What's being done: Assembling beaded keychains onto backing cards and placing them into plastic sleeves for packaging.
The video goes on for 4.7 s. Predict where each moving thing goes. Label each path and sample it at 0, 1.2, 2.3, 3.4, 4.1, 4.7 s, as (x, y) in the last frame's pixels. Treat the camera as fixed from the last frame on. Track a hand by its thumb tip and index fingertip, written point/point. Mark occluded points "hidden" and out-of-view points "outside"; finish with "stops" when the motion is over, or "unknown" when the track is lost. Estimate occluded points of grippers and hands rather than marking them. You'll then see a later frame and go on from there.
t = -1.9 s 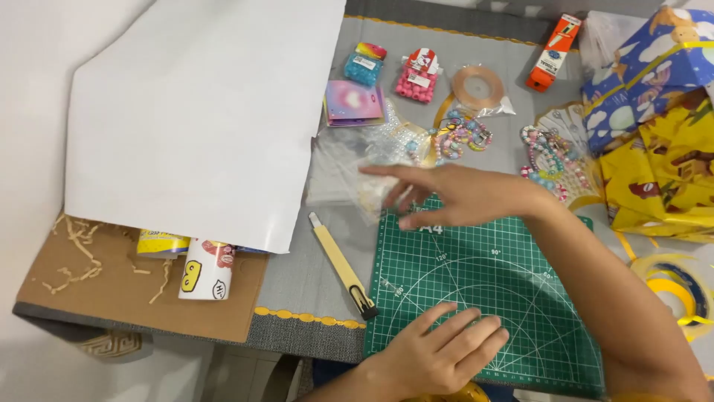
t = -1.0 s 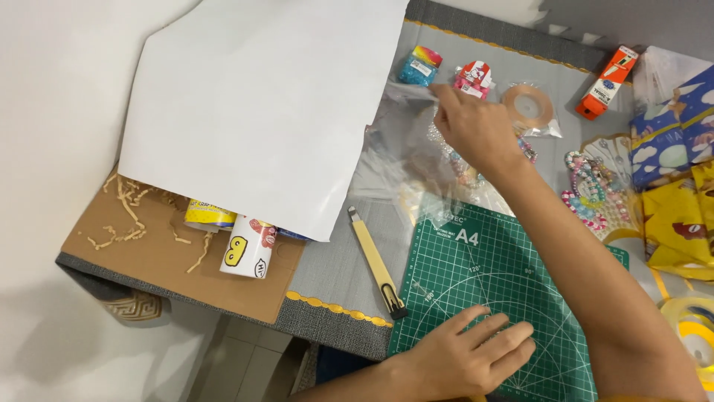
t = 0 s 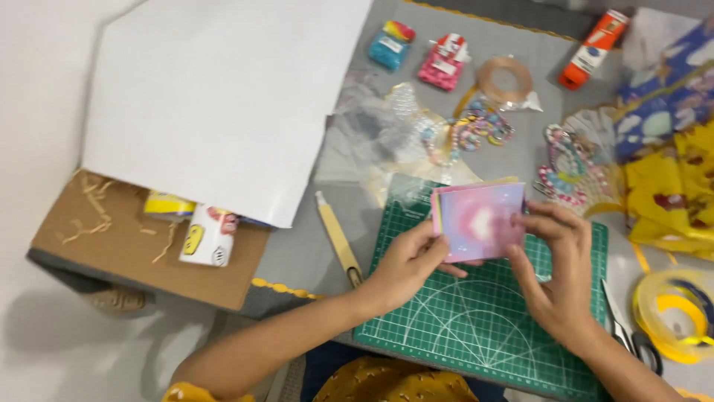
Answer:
stack of pink and purple backing cards: (475, 222) (459, 226) (484, 236) (478, 221) (464, 223) (460, 214)
blue and pink heart backing card: (483, 223) (502, 225) (504, 242) (512, 228) (517, 225) (530, 220)
left hand: (452, 242)/(470, 219) (446, 238)/(454, 216) (466, 258)/(446, 224) (469, 242)/(452, 176) (452, 245)/(450, 228) (456, 227)/(448, 197)
right hand: (511, 246)/(520, 219) (510, 236)/(516, 218) (507, 250)/(499, 222) (512, 238)/(510, 220) (521, 234)/(519, 222) (539, 232)/(540, 222)

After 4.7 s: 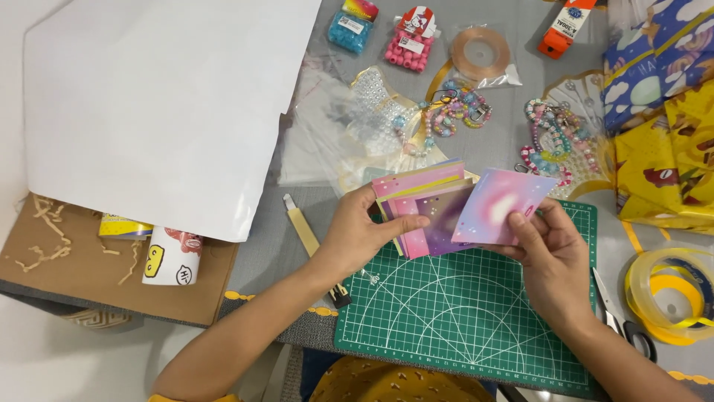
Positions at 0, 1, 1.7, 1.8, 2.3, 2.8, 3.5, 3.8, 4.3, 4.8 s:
stack of pink and purple backing cards: (426, 210) (431, 212) (435, 220) (434, 220) (431, 224) (325, 188) (318, 181) stops
blue and pink heart backing card: (503, 209) (459, 240) (481, 217) (482, 219) (479, 228) (469, 235) (454, 280) (451, 280) (450, 282) (452, 286)
left hand: (425, 223)/(418, 189) (408, 190)/(405, 194) (423, 208)/(426, 203) (426, 211)/(426, 204) (436, 232)/(440, 204) (316, 162)/(341, 131) (451, 261)/(455, 223) (445, 256)/(455, 228) (439, 249)/(453, 225) (446, 261)/(447, 224)
right hand: (518, 218)/(519, 206) (475, 244)/(471, 224) (496, 228)/(488, 201) (496, 230)/(491, 201) (495, 235)/(491, 225) (498, 226)/(486, 211) (463, 263)/(467, 242) (458, 259)/(463, 242) (459, 260)/(462, 244) (473, 261)/(471, 246)

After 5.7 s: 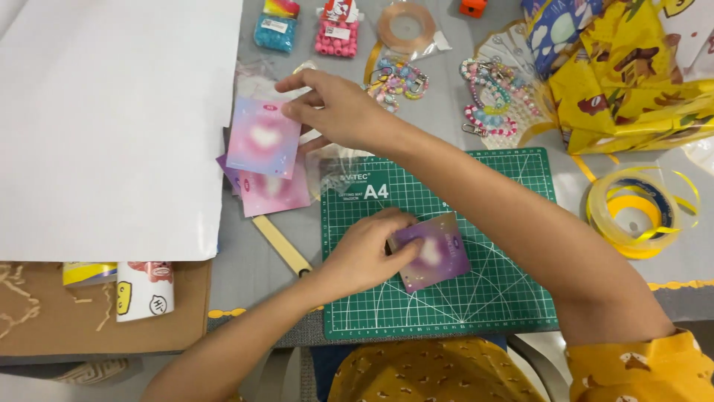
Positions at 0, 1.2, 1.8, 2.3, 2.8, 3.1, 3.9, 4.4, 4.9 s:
purple and tan heart backing card: (432, 252) (438, 236) (436, 239) (439, 236) (436, 246) stops
pink and white beaded keychain with blue stars: (489, 125) (489, 125) (488, 127) (497, 182) (441, 244) (439, 242) (439, 248) stops
left hand: (420, 242)/(418, 239) (440, 283)/(439, 246) (437, 283)/(455, 246) (438, 240)/(437, 201) (415, 226)/(415, 224) (409, 222)/(410, 219) (409, 225)/(409, 220) (408, 219)/(405, 219) (416, 236)/(402, 225)
right hand: (284, 107)/(276, 92) (515, 130)/(510, 120) (495, 138)/(504, 133) (510, 150)/(505, 155) (446, 226)/(436, 218) (459, 243)/(455, 232) (455, 250)/(446, 233) (448, 240)/(442, 224) (449, 240)/(442, 226)

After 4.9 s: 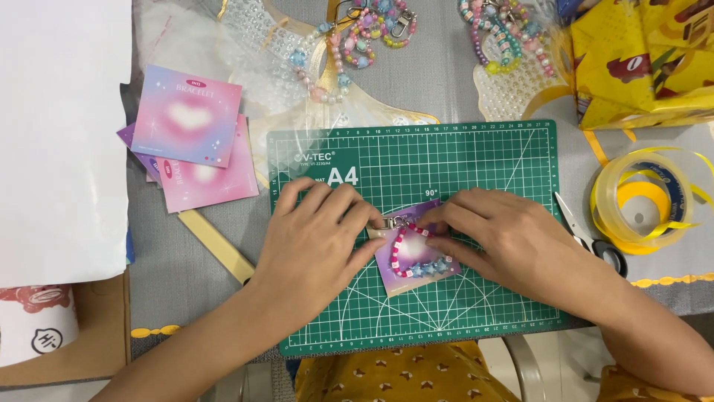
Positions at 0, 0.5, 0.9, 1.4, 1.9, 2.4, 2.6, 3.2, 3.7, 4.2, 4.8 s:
roll of clear tape: (643, 199) (643, 199) (643, 199) (643, 199) (643, 199) (643, 199) (636, 205) outside (432, 199) (440, 225) (432, 270)
left hand: (390, 238)/(373, 223) (390, 240)/(371, 232) (387, 240)/(367, 229) (387, 216)/(366, 220) (379, 214)/(361, 199) (376, 213)/(363, 201) (379, 213)/(365, 201) (385, 224)/(376, 215) (382, 242)/(400, 196) (407, 262)/(362, 225) (409, 310)/(423, 305)
right hand: (430, 245)/(422, 227) (430, 245)/(424, 227) (430, 245)/(422, 225) (432, 247)/(423, 227) (439, 232)/(444, 231) (680, 183)/(685, 178) (601, 213)/(633, 197) outside (516, 214)/(479, 184) (494, 277)/(465, 246) (510, 257)/(480, 266)

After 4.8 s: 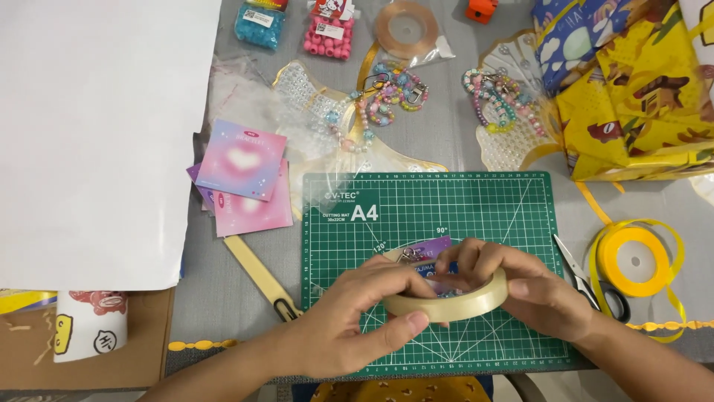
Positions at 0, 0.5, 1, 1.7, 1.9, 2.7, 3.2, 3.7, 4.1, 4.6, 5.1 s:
roll of clear tape: (444, 293) (436, 300) (444, 331) (435, 332) (430, 340) (431, 315) (447, 324) (470, 349) (451, 314) (449, 324) (433, 309)
left hand: (426, 318)/(437, 320) (412, 320)/(440, 330) (440, 355)/(427, 377) (429, 346)/(415, 372) (424, 353)/(402, 373) (417, 342)/(435, 364) (367, 312)/(374, 307) outside (466, 344)/(436, 370) (433, 361)/(442, 389) (423, 347)/(381, 348)
right hand: (511, 283)/(486, 292) (518, 296)/(480, 308) (514, 346)/(454, 336) (469, 345)/(444, 340) (464, 350)/(439, 352) (507, 288)/(468, 319) (517, 301)/(486, 317) (535, 306)/(508, 324) (536, 327)/(474, 314) (518, 315)/(489, 326) (493, 318)/(464, 321)

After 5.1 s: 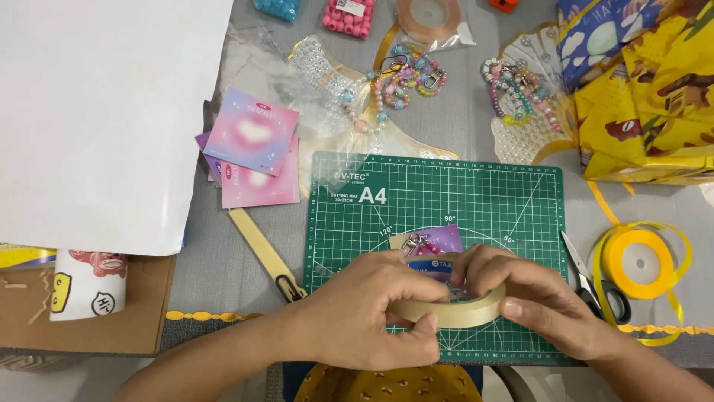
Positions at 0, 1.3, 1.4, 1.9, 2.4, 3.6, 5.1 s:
roll of clear tape: (446, 290) (447, 289) (446, 289) (446, 293) (443, 294) (451, 294) (427, 232)
left hand: (436, 326)/(393, 324) (421, 327)/(393, 327) (437, 332)/(396, 330) (427, 323)/(392, 332) (428, 335)/(385, 331) (431, 335)/(403, 340) (456, 304)/(452, 265)
right hand: (509, 301)/(476, 304) (508, 300)/(476, 303) (510, 297)/(477, 302) (508, 302)/(475, 306) (499, 306)/(471, 311) (515, 290)/(483, 300) (467, 276)/(484, 272)

